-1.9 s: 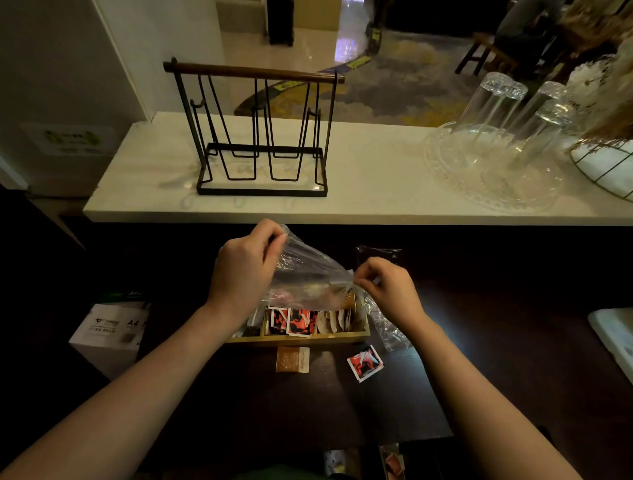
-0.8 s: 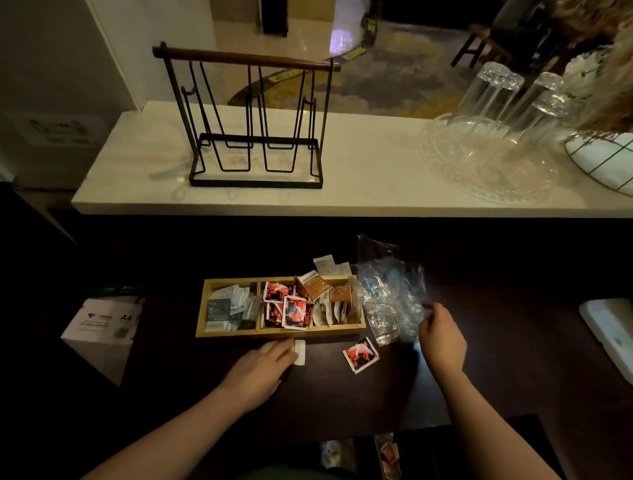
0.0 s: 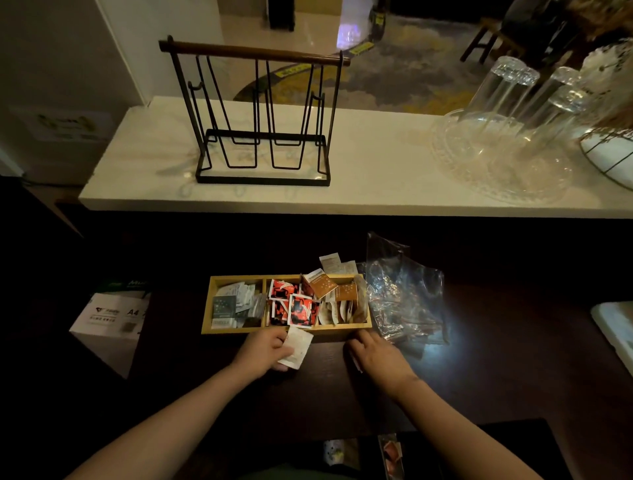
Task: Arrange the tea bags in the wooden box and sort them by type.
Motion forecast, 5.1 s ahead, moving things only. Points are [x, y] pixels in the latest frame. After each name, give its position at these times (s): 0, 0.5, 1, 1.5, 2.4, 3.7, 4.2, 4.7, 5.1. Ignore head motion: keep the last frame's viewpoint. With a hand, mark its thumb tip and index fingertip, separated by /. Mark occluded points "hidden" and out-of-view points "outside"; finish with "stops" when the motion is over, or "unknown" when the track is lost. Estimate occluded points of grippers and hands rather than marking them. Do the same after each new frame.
brown and white tea bag: [296, 347] [286, 329] [253, 318] [221, 299] [240, 304] [331, 275] hidden hidden hidden
red and black tea bag: [357, 358] [364, 372] [293, 292] [279, 302] [278, 297] [282, 293] stops
brown and white tea bag: [319, 283] [319, 283] [319, 283] [319, 283] [319, 283] [340, 281] hidden hidden hidden
left hand: [291, 348]/[292, 343] [278, 334]/[283, 323] [237, 327]/[247, 314] [217, 308]/[217, 297] [231, 318]/[231, 308] [323, 278]/[324, 259] [331, 277]/[329, 273] [326, 300]/[337, 270] [328, 284]/[336, 270]
right hand: [361, 356]/[349, 335] [359, 365]/[354, 356] [302, 281]/[300, 279] [296, 292]/[293, 280] [279, 311]/[289, 280] [336, 290]/[337, 282] [357, 284]/[347, 270] [358, 289]/[348, 279] [367, 275]/[358, 265]

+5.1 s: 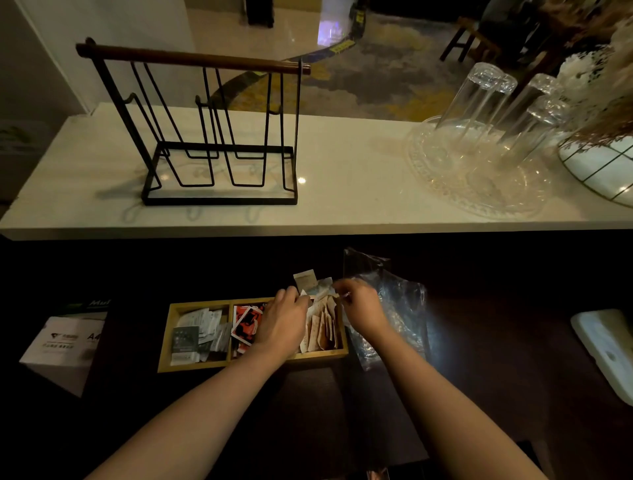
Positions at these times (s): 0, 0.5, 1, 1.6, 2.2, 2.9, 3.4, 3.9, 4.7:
pale paper tea bag: [306, 280] [306, 280] [303, 282] [325, 304] hidden hidden hidden hidden hidden
left hand: [300, 309]/[309, 292] [314, 318]/[321, 295] [316, 319]/[316, 297] [295, 321]/[303, 308] [298, 320]/[300, 314] [305, 334]/[305, 313] [272, 331]/[274, 311] [246, 395]/[269, 358] [239, 328]/[238, 321]
right hand: [342, 296]/[333, 285] [326, 285]/[311, 257] [309, 280]/[305, 276] [335, 307]/[328, 316] [303, 329]/[310, 297] [315, 317]/[324, 313] [289, 334]/[298, 298] [279, 346]/[286, 343] [282, 339]/[281, 325]

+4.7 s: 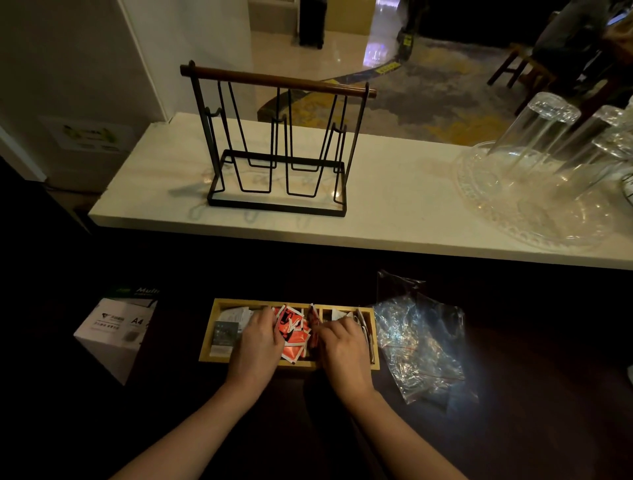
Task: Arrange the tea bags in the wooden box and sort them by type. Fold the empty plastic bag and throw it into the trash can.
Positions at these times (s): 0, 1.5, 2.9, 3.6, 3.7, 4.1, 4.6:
left hand: [277, 329]/[277, 323] [226, 341]/[232, 316] [247, 355]/[251, 343] [250, 352]/[255, 324] [253, 350]/[255, 323] [264, 331]/[263, 317] [357, 353]/[379, 328]
right hand: [316, 346]/[316, 332] [267, 341]/[260, 322] [255, 338]/[256, 332] [283, 323]/[283, 317] [346, 307]/[344, 303] [443, 340]/[478, 355] [432, 323]/[433, 327]

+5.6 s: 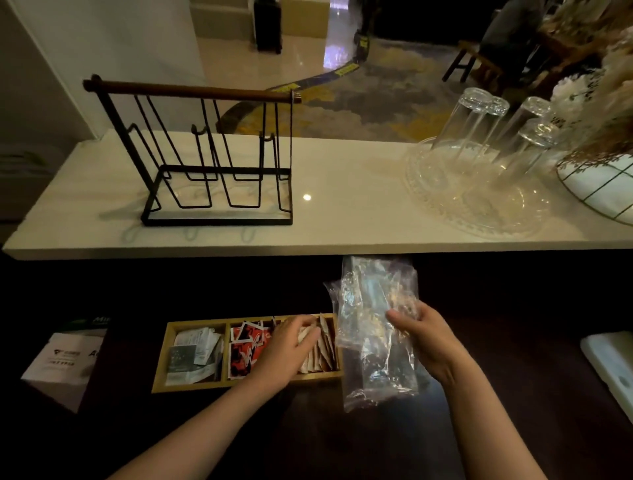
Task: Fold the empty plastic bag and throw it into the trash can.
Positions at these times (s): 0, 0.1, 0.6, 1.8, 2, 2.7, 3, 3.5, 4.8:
clear plastic zip bag: [379, 332] [373, 337] [280, 357] [240, 357] [230, 359] [235, 362] [197, 340] [187, 351] [215, 375]
crumpled clear plastic bag: [361, 327] [347, 330] [247, 360] [237, 343] [225, 348] [247, 357] [203, 337] [197, 342] [220, 371]
left hand: [320, 324]/[318, 312] [312, 318]/[324, 318] [221, 320]/[251, 325] [204, 311]/[229, 303] [213, 316]/[227, 304] [210, 328]/[225, 312] [173, 307]/[189, 288] [156, 307]/[175, 287] [168, 331]/[208, 335]
right hand: [386, 317]/[385, 306] [375, 319]/[370, 305] [300, 327]/[298, 331] [249, 313]/[264, 317] [238, 317]/[257, 318] [291, 263]/[285, 270] [265, 333]/[273, 321] [289, 304]/[288, 302] [280, 343]/[271, 353]

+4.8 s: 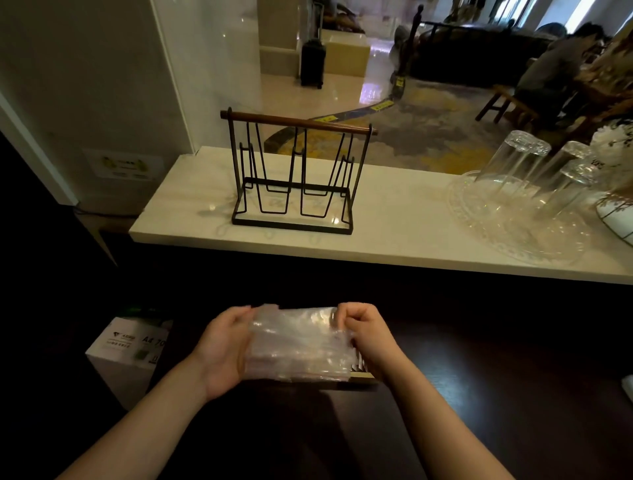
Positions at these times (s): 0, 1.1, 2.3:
clear plastic zip bag: [299, 343] [350, 330] outside
crumpled clear plastic bag: [299, 343] [350, 330] outside
left hand: [254, 308]/[284, 316] [326, 363]/[329, 345] [468, 476]/[480, 465]
right hand: [341, 331]/[338, 335] [332, 355]/[324, 358] outside

